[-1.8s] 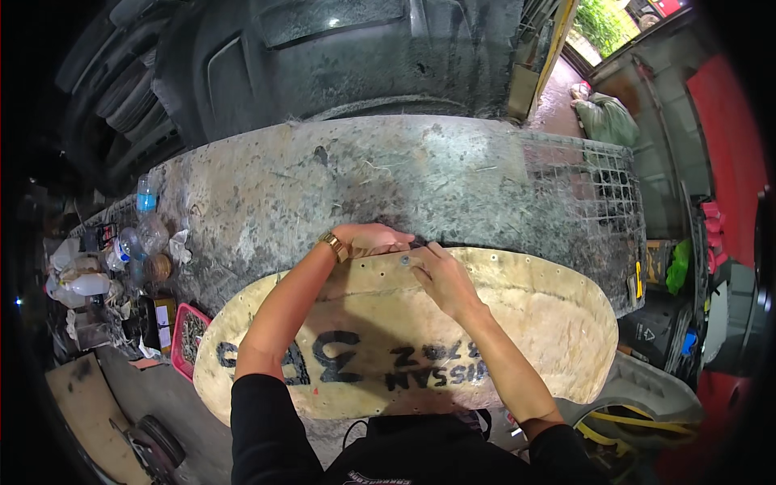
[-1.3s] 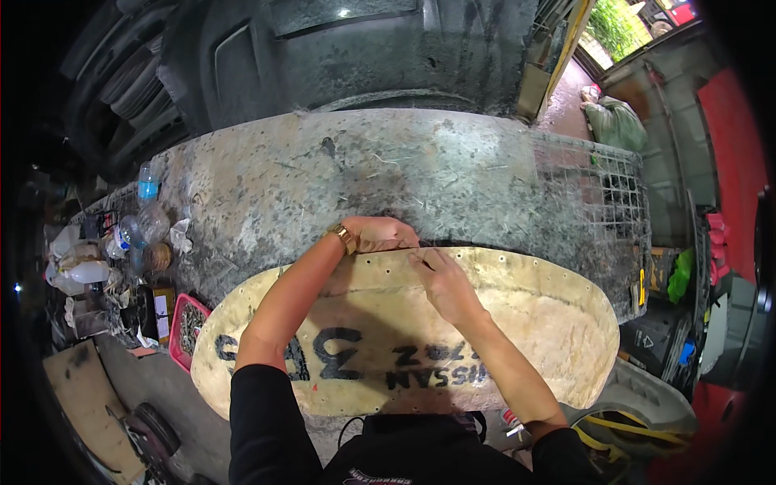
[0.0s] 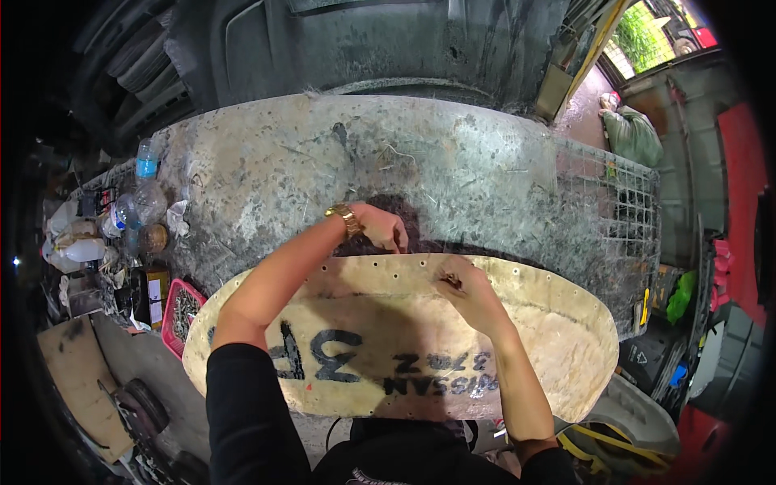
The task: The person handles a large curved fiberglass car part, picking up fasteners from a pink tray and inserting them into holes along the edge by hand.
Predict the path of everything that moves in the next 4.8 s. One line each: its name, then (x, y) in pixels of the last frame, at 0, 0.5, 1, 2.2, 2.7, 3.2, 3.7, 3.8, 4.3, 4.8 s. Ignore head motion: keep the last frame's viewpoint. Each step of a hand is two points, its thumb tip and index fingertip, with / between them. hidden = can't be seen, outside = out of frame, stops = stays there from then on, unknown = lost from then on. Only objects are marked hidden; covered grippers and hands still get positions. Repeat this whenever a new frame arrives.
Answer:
small silver washer: (441, 280) (478, 297) (462, 297) (440, 317) (402, 272) stops
left hand: (395, 257)/(400, 259) (396, 274)/(403, 279) (402, 270)/(406, 277) (421, 267)/(412, 268) (417, 259)/(407, 264) (418, 255)/(413, 250) (421, 256)/(418, 254) (417, 253)/(418, 249) (411, 250)/(415, 243) (410, 249)/(415, 252)
right hand: (437, 284)/(444, 278) (477, 305)/(482, 300) (465, 302)/(474, 299) (443, 320)/(443, 316) (407, 272)/(413, 272) (425, 267)/(422, 264) (412, 276)/(409, 267) (410, 278)/(405, 267) (405, 276)/(402, 270) (401, 276)/(407, 262)

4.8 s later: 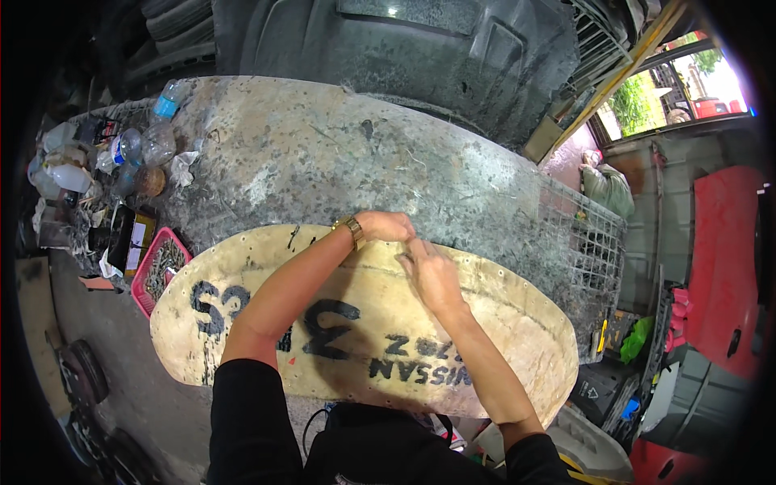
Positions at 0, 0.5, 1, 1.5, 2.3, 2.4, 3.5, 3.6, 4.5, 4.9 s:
left hand: (408, 243)/(410, 247) (409, 244)/(413, 244) (413, 246)/(410, 248) (412, 238)/(411, 244) (418, 238)/(415, 241) (416, 240)/(415, 243) (317, 419)/(324, 425) (294, 431)/(300, 434) (133, 322)/(141, 328) (164, 276)/(166, 267)
right hand: (403, 260)/(411, 249) (410, 263)/(407, 255) (404, 262)/(410, 255) (401, 261)/(407, 252) (407, 255)/(417, 254) (404, 255)/(415, 253) (440, 385)/(447, 395) (427, 386)/(438, 395) (222, 387)/(231, 391) (222, 381)/(225, 378)

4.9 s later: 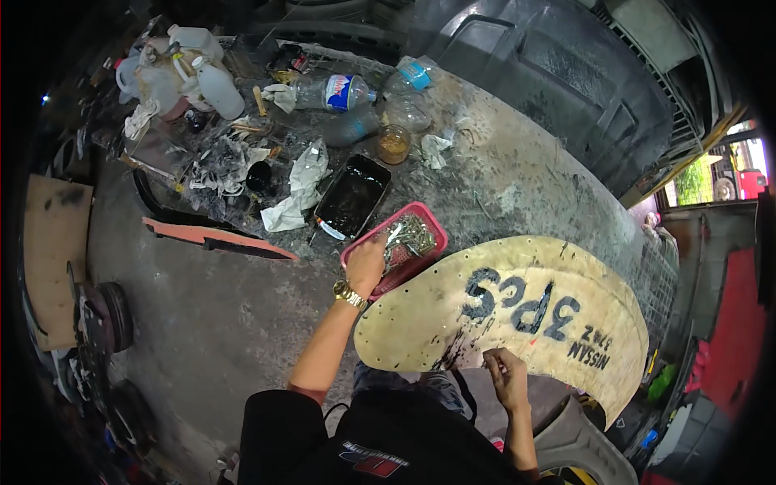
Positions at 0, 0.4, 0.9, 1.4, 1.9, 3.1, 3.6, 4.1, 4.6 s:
small metal bolt: hidden (383, 244) (414, 294) (413, 335) (384, 347) (344, 375) (344, 372) (334, 338) (368, 325)
small silver washer: hidden hidden hidden hidden hidden hidden hidden (385, 263) (436, 365)
left hand: (378, 250)/(382, 241) (377, 247)/(376, 240) (408, 298)/(409, 289) (409, 338)/(412, 329) (379, 349)/(382, 342) (338, 374)/(339, 369) (334, 373)/(335, 366) (330, 341)/(335, 337) (365, 323)/(368, 321)
right hand: (487, 359)/(487, 357) (489, 360)/(489, 358) (450, 327)/(448, 319) (419, 338)/(421, 342) (434, 270)/(432, 268) (379, 269)/(377, 265) (379, 276)/(384, 272) (388, 269)/(392, 267) (440, 362)/(441, 365)

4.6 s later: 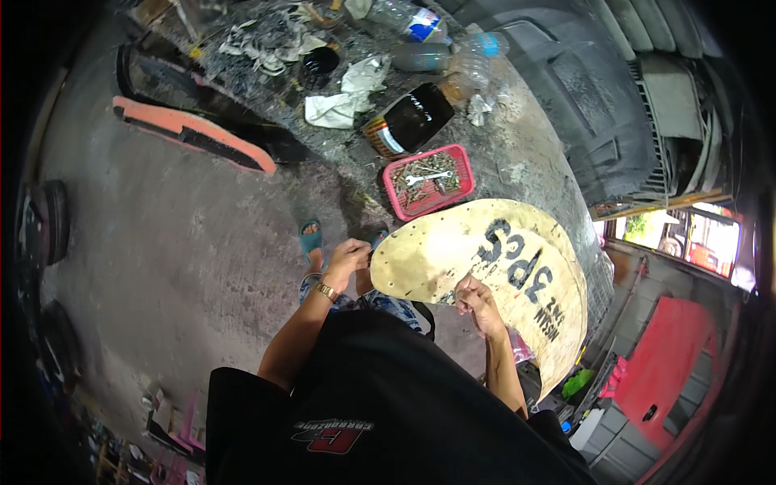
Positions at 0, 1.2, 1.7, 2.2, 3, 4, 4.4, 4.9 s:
small silver washer: (457, 295) (437, 334) (434, 328) (434, 317) hidden hidden hidden hidden
left hand: (368, 247)/(369, 246) (362, 231)/(364, 228) (372, 233)/(374, 231) (376, 229)/(378, 228) (391, 225)/(397, 228) (381, 212)/(384, 218) (383, 215)/(385, 218) (384, 220)/(388, 221)
right hand: (462, 293)/(462, 295) (443, 331)/(446, 333) (440, 327)/(443, 327) (435, 319)/(439, 321) (435, 332)/(436, 333) (436, 339)/(436, 339) stops

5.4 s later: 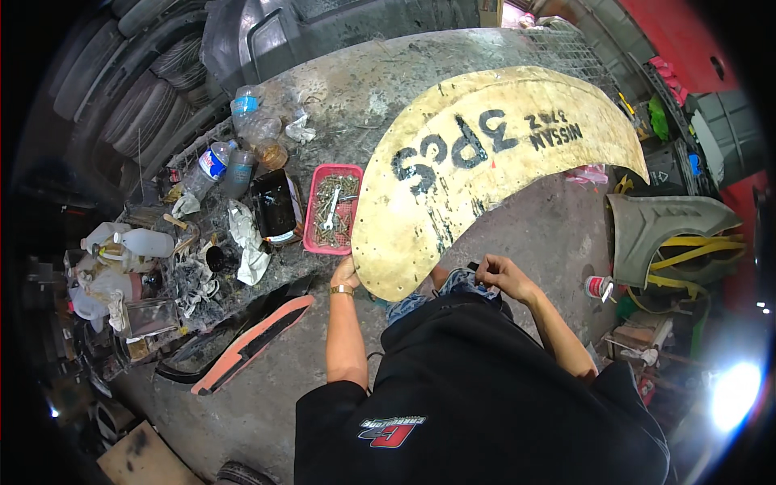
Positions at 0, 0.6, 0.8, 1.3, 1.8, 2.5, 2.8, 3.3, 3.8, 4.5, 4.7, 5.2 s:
right hand: (480, 277)/(482, 279) (465, 273)/(469, 276) (463, 271)/(468, 273) (459, 265)/(462, 268) (388, 242)/(389, 244) (404, 230)/(400, 232) (394, 246)/(393, 240) (397, 241)/(397, 240) (389, 244)/(388, 239) (388, 251)/(384, 247) (384, 254)/(380, 249) (380, 252)/(379, 245)

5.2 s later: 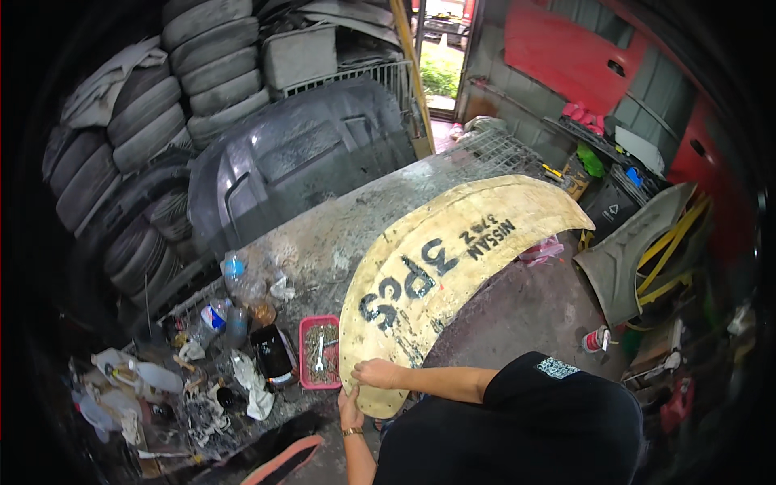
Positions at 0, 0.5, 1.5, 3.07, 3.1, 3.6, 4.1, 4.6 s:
left hand: (358, 387)/(354, 376) (358, 381)/(355, 371) (362, 382)/(358, 372) (363, 385)/(358, 377) (364, 385)/(359, 377) outside (453, 478)/(456, 479) outside
right hand: (364, 381)/(362, 376) (367, 374)/(361, 369) (371, 379)/(364, 373) (363, 374)/(371, 371) (364, 372)/(371, 369) (318, 334)/(318, 335) (332, 342)/(329, 348) (327, 344)/(323, 352)

